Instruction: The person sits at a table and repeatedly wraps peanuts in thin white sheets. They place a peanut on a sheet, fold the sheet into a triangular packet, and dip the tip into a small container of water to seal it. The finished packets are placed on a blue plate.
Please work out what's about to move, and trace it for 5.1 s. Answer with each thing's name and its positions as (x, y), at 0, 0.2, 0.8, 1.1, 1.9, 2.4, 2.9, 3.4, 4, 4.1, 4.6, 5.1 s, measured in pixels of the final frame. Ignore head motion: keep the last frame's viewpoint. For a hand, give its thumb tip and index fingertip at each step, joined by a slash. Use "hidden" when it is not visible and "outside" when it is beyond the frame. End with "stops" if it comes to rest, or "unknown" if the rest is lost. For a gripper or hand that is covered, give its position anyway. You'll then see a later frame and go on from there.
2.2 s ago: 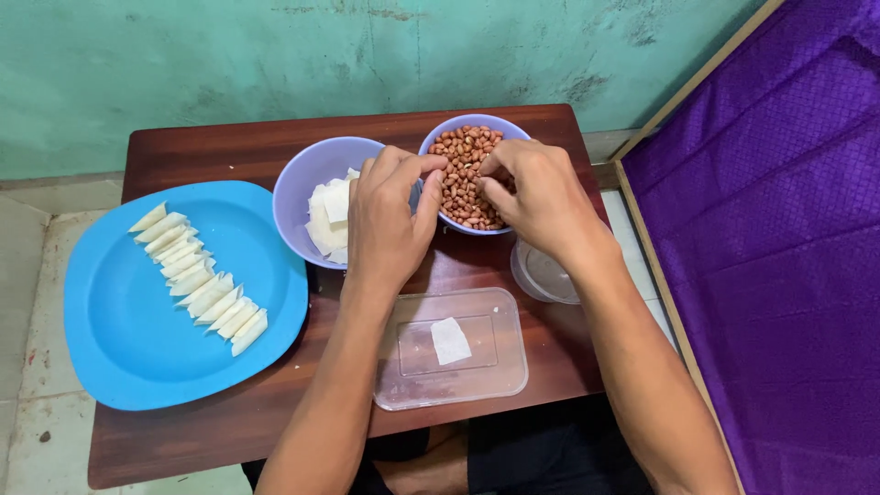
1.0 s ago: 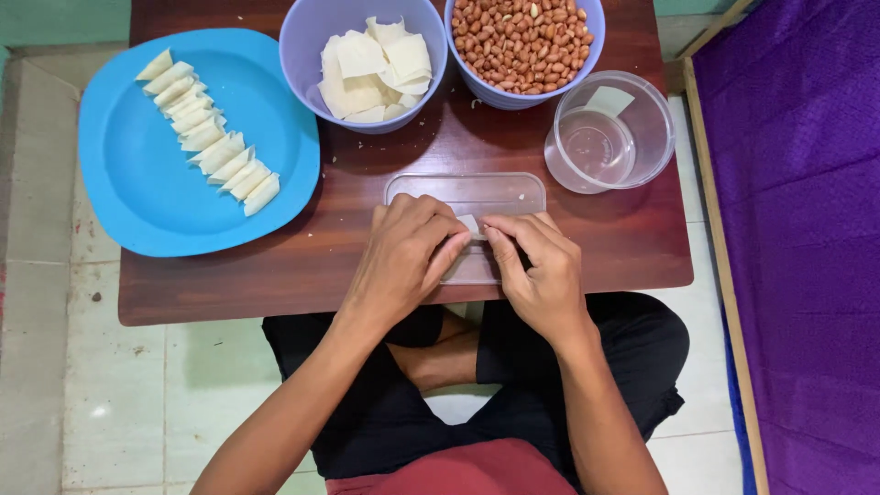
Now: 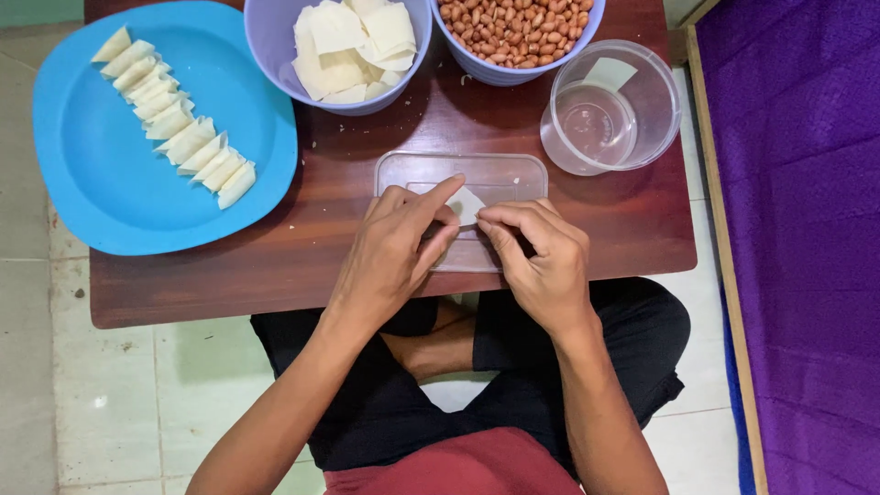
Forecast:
thin white wrapper sheet: (465, 209) (465, 207) (464, 209) (462, 210) (457, 205) (455, 202) (455, 199) (456, 196) (456, 193) (456, 194) (455, 189) (460, 208)
left hand: (455, 227)/(463, 180) (456, 232)/(465, 191) (455, 229)/(464, 196) (454, 229)/(463, 191) (453, 227)/(448, 225) (452, 222)/(446, 221) (453, 218)/(445, 215) (449, 214)/(445, 212) (450, 210)/(445, 207) (450, 211)/(445, 197) (450, 209)/(448, 206) (457, 220)/(456, 209)
right hand: (484, 220)/(478, 217) (470, 219)/(463, 217) (468, 229)/(459, 214) (468, 226)/(461, 221) (463, 224)/(458, 220) (464, 222)/(458, 216) (463, 219)/(461, 217) (461, 213)/(459, 211) (461, 209)/(458, 207) (462, 205)/(460, 204) (463, 205)/(459, 198) (466, 211)/(463, 205)

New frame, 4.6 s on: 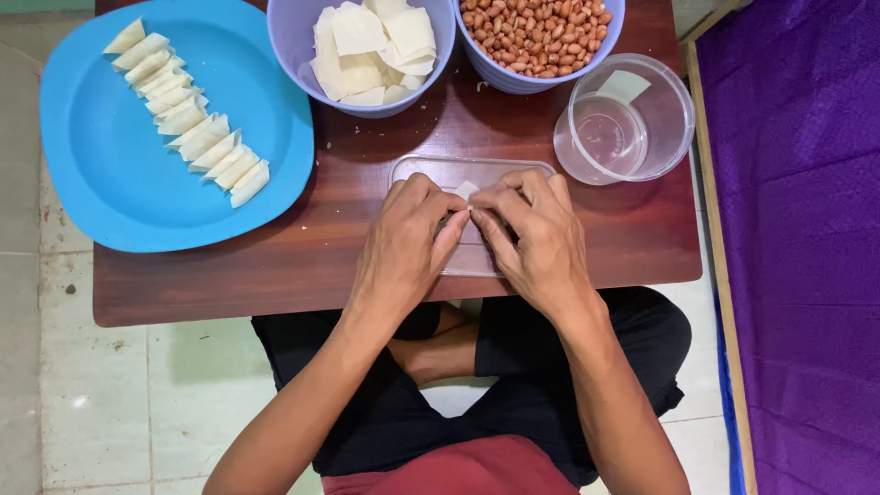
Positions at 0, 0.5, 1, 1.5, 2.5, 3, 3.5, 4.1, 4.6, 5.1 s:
thin white wrapper sheet: (467, 194) (474, 213) (481, 218) (473, 220) (471, 233) (471, 232) (470, 237) (467, 233) (469, 244) (469, 222)
left hand: (465, 214)/(463, 211) (474, 225)/(473, 214) (477, 230)/(475, 221) (479, 234)/(479, 205) (459, 225)/(465, 220) (465, 227)/(469, 222) (474, 237)/(475, 229) (474, 236)/(466, 222) (490, 262)/(468, 220) (468, 231)/(475, 215)
right hand: (478, 210)/(475, 203) (484, 216)/(481, 210) (485, 219)/(485, 224) (484, 220)/(487, 224) (472, 241)/(481, 241) (483, 238)/(478, 231) (488, 234)/(470, 218) (485, 233)/(469, 223) (478, 243)/(456, 251) (486, 219)/(466, 231)

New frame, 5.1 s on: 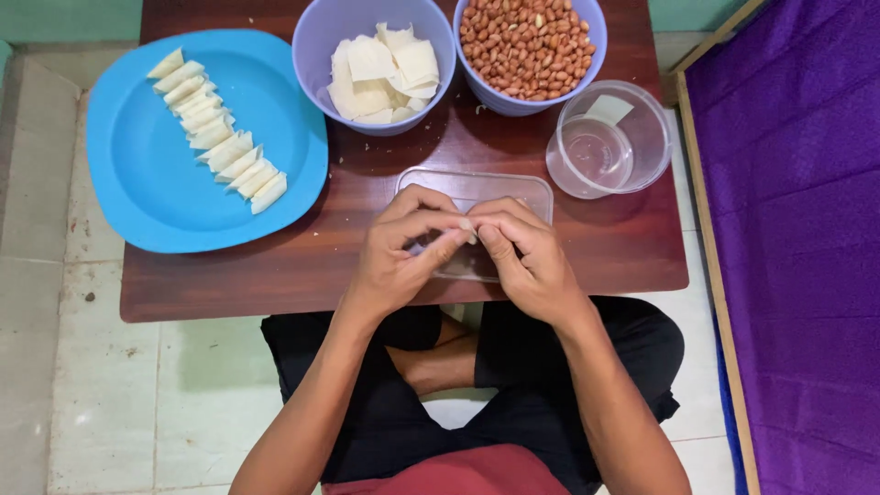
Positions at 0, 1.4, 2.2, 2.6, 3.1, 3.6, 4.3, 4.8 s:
thin white wrapper sheet: (467, 227) (542, 187) (546, 188) (550, 207) (511, 215) (478, 220) (492, 240) (492, 248)
left hand: (467, 234)/(473, 220) (538, 190)/(522, 147) (540, 192)/(524, 146) (555, 217)/(538, 159) (528, 227)/(511, 173) (484, 221)/(468, 174) (500, 247)/(490, 206) (489, 255)/(481, 204)
right hand: (483, 224)/(465, 236) (643, 216)/(568, 183) (585, 210)/(570, 190) (588, 218)/(582, 197) (537, 237)/(539, 214) (539, 225)/(547, 226) (507, 251)/(531, 213) (503, 257)/(526, 220)

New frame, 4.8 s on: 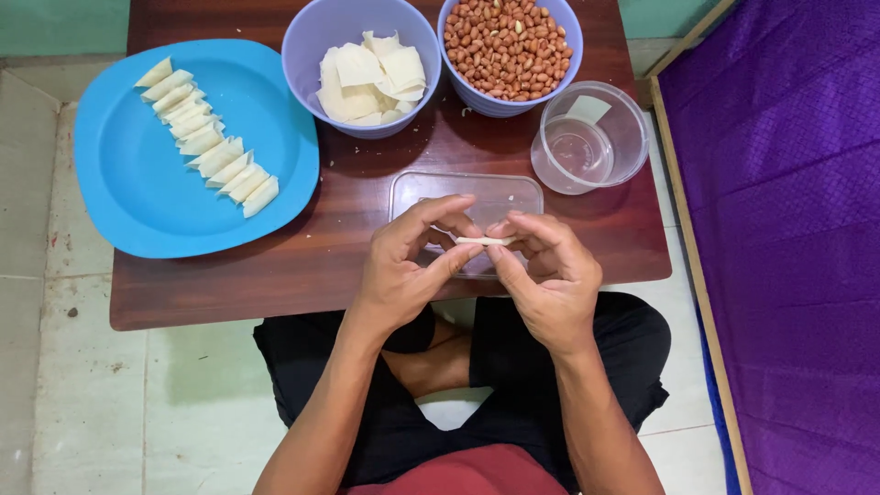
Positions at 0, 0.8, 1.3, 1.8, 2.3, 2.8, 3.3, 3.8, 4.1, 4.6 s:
thin white wrapper sheet: (484, 241) (463, 246) (456, 248) (428, 250) (246, 197) (175, 95) stops
thin white wrapper sheet: (357, 66) (357, 66) (357, 66) (357, 66) (357, 66) (357, 66) (357, 66) (357, 66) (357, 66) (370, 88)
left hand: (481, 247)/(472, 198) (459, 253)/(445, 193) (457, 253)/(448, 191) (428, 255)/(419, 197) (217, 208)/(180, 157) (168, 114)/(125, 59) (140, 112)/(101, 67) (263, 88)/(256, 51) (336, 89)/(345, 63) (350, 97)/(351, 91)
right hand: (494, 250)/(515, 213) (471, 254)/(489, 213) (469, 257)/(486, 211) (440, 255)/(450, 204) (263, 192)/(235, 147) (189, 94)/(160, 63) (196, 98)/(155, 70) (377, 80)/(362, 69) (407, 117)/(391, 82) (417, 120)/(404, 92)

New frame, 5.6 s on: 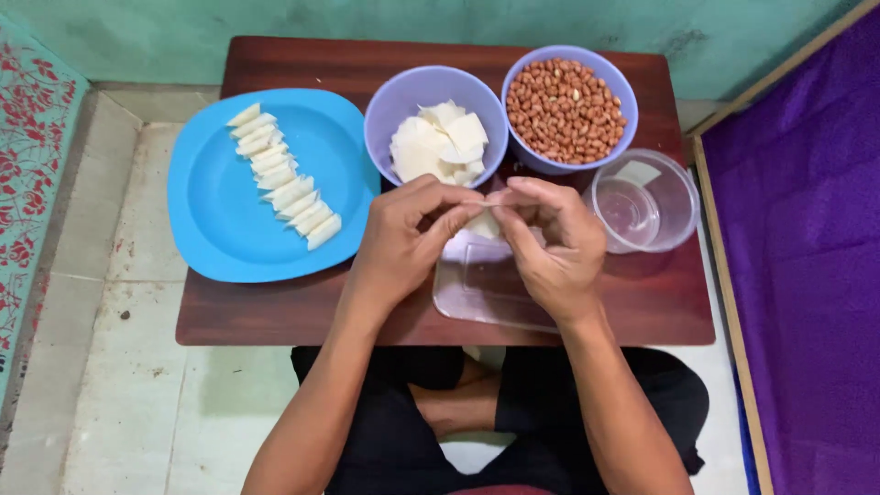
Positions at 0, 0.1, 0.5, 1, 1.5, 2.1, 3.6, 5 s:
thin white wrapper sheet: (483, 217) (502, 237) (516, 266) (510, 268) (504, 263) (512, 264) (505, 276) (500, 265)
left hand: (485, 209)/(490, 197) (499, 239)/(505, 232) (517, 263)/(517, 254) (521, 265)/(521, 258) (516, 265)/(512, 254) (508, 256)/(510, 254) (512, 259)/(504, 266) (492, 249)/(489, 243)
right hand: (498, 208)/(512, 179) (518, 236)/(533, 209) (534, 266)/(551, 231) (523, 266)/(532, 237) (525, 268)/(535, 243) (526, 264)/(539, 239) (525, 263)/(535, 232) (529, 262)/(528, 244)

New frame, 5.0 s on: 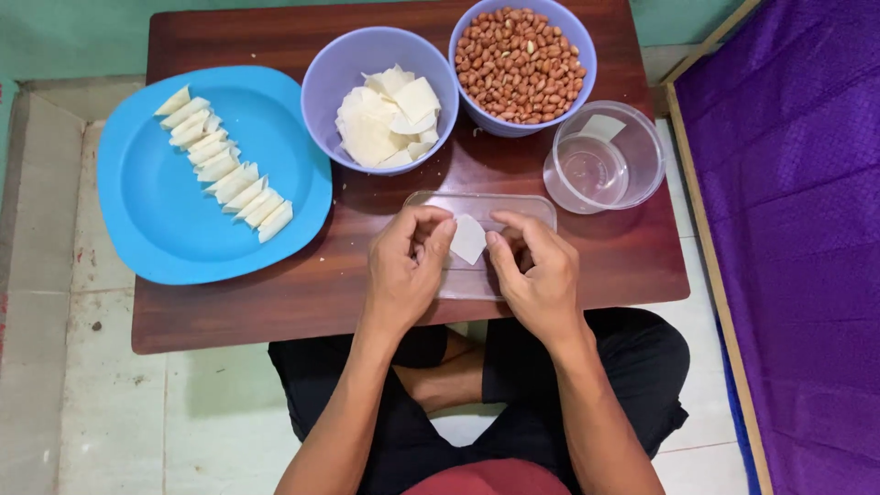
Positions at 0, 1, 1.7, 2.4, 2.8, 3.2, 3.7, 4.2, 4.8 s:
reddish-brown peanut: hidden hidden hidden (509, 56) (534, 91) (484, 231) (475, 250) (476, 255) hidden
reddish-brown peanut: hidden hidden hidden (481, 30) (492, 25) (480, 153) (470, 254) (471, 256) hidden
left hand: (452, 223)/(450, 216) (470, 12)/(478, 1) (468, 20)/(485, 3) (475, 25)/(476, 53) (490, 17)/(491, 42) (482, 207)/(486, 201) (468, 262)/(468, 254) (469, 261)/(467, 256) (467, 258)/(467, 248)
right hand: (493, 232)/(490, 213) (538, 62)/(533, 46) (521, 80)/(504, 63) (517, 60)/(511, 58) (538, 93)/(533, 85) (486, 236)/(486, 231) (483, 252)/(477, 245) (483, 266)/(479, 251) (475, 252)/(474, 249)

